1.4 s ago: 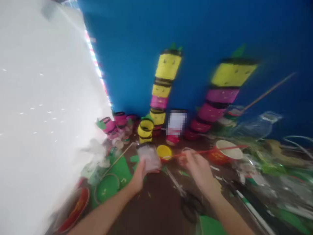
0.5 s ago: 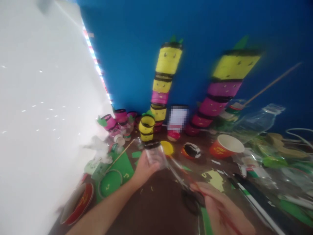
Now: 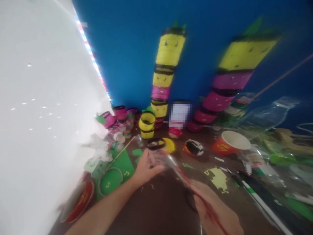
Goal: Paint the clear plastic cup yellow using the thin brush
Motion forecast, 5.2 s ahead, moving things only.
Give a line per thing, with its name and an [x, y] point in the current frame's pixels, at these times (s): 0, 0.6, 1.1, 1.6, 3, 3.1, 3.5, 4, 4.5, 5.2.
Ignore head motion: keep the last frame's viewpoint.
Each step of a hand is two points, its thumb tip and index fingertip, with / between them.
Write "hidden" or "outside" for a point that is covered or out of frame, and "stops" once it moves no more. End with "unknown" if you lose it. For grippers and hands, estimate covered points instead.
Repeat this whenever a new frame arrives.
clear plastic cup with black rim: [157, 154] [158, 154] [158, 154] [150, 151] [153, 154] [154, 154] [153, 153] [155, 153] [156, 154] [158, 154]
thin red paintbrush: [200, 197] [198, 196] [198, 196] [228, 181] [206, 136] [206, 136] [204, 135] [229, 182] [199, 196] [200, 198]
left hand: [162, 167]/[156, 152] [163, 168]/[158, 153] [162, 165]/[156, 152] [147, 154]/[150, 149] [147, 153]/[158, 151] [147, 153]/[158, 150] [147, 153]/[156, 152] [157, 160]/[155, 150] [162, 169]/[155, 153] [162, 169]/[155, 154]
right hand: [195, 196]/[187, 185] [192, 192]/[185, 183] [192, 193]/[184, 184] [196, 162]/[194, 161] [187, 134]/[185, 142] [186, 135]/[186, 142] [187, 133]/[186, 141] [208, 171]/[204, 167] [196, 188]/[189, 182] [198, 194]/[188, 190]

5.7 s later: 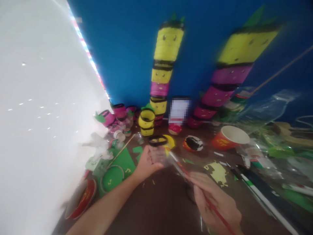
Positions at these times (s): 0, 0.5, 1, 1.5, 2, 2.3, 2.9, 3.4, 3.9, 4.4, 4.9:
right hand: [195, 185]/[186, 178] [200, 188]/[192, 182] [202, 190]/[195, 188] [201, 188]/[193, 183] [200, 188]/[192, 183] [199, 187]/[192, 183] [198, 186]/[189, 181] [204, 192]/[195, 188] [198, 187]/[190, 182] [195, 185]/[187, 180] [195, 186]/[186, 183]

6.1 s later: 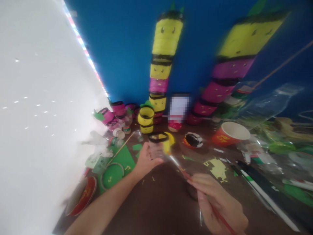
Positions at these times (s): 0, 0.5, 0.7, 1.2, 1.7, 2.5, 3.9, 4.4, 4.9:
thin red paintbrush: [201, 192] [199, 189] [199, 190] [197, 190] [202, 191] [201, 188] [198, 190] [203, 188] [201, 185]
right hand: [201, 189]/[192, 186] [195, 182]/[186, 178] [194, 182]/[186, 177] [193, 183]/[184, 179] [200, 189]/[193, 184] [197, 183]/[189, 178] [196, 184]/[186, 180] [198, 184]/[192, 177] [198, 183]/[194, 176]

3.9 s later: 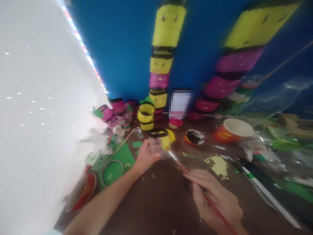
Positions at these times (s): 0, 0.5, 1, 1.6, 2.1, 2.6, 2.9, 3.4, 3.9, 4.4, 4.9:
thin red paintbrush: [200, 188] [205, 186] [203, 183] [201, 186] [200, 186] [200, 186] [199, 188] [204, 186] [203, 187] [202, 186] [204, 192]
right hand: [197, 181]/[187, 178] [199, 181]/[193, 175] [200, 181]/[196, 174] [196, 179]/[190, 173] [195, 178]/[188, 172] [193, 179]/[186, 174] [193, 180]/[185, 175] [199, 180]/[192, 172] [198, 179]/[188, 172] [197, 179]/[188, 172] [197, 182]/[187, 177]

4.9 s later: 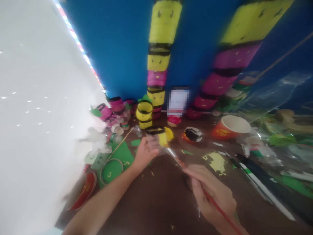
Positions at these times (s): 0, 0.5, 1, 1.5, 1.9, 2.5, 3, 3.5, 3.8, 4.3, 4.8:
clear plastic cup with black rim: [157, 141] [158, 143] [158, 143] [158, 143] [158, 142] [154, 139] [149, 136] [147, 137] [147, 137] [152, 142] [152, 141]
thin red paintbrush: [201, 187] [197, 185] [196, 185] [196, 185] [195, 185] [207, 190] [227, 175] [216, 156] [208, 150] [203, 148] [228, 170]
left hand: [158, 150]/[154, 140] [163, 155]/[155, 142] [163, 155]/[154, 142] [163, 156]/[154, 142] [162, 155]/[154, 142] [156, 147]/[151, 138] [148, 141]/[148, 134] [142, 138]/[148, 137] [141, 137]/[152, 137] [146, 139]/[155, 137] [151, 145]/[154, 136]
right hand: [195, 178]/[185, 173] [191, 177]/[181, 170] [190, 175]/[180, 169] [189, 175]/[180, 169] [188, 174]/[178, 169] [199, 178]/[189, 173] [192, 151]/[187, 142] [181, 140]/[178, 142] [178, 139]/[175, 142] [177, 140]/[176, 145] [202, 150]/[197, 148]

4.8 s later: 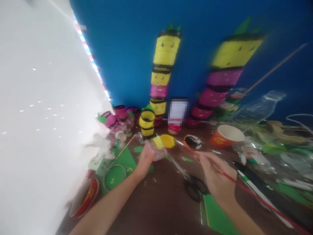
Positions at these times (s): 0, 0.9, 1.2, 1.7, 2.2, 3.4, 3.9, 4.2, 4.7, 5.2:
clear plastic cup with black rim: [155, 148] [158, 150] [158, 150] [158, 150] [158, 150] [161, 150] [161, 150] [158, 149] [159, 149] [160, 151]
thin red paintbrush: [225, 175] [195, 185] [194, 186] [194, 186] [195, 187] [197, 185] [196, 187] stops
left hand: [154, 151]/[157, 143] [160, 157]/[158, 144] [161, 158]/[158, 144] [161, 159]/[158, 145] [160, 158]/[158, 143] [159, 157]/[160, 145] [160, 157]/[160, 145] [156, 152]/[158, 143] [160, 156]/[158, 145] [162, 160]/[157, 148]
right hand: [202, 156]/[197, 154] [189, 180]/[180, 174] [188, 179]/[180, 175] [188, 179]/[180, 175] [187, 178]/[179, 174] [192, 179]/[183, 174] [190, 178]/[181, 175] [188, 179]/[180, 178] [192, 181]/[183, 175] [189, 180]/[181, 175]

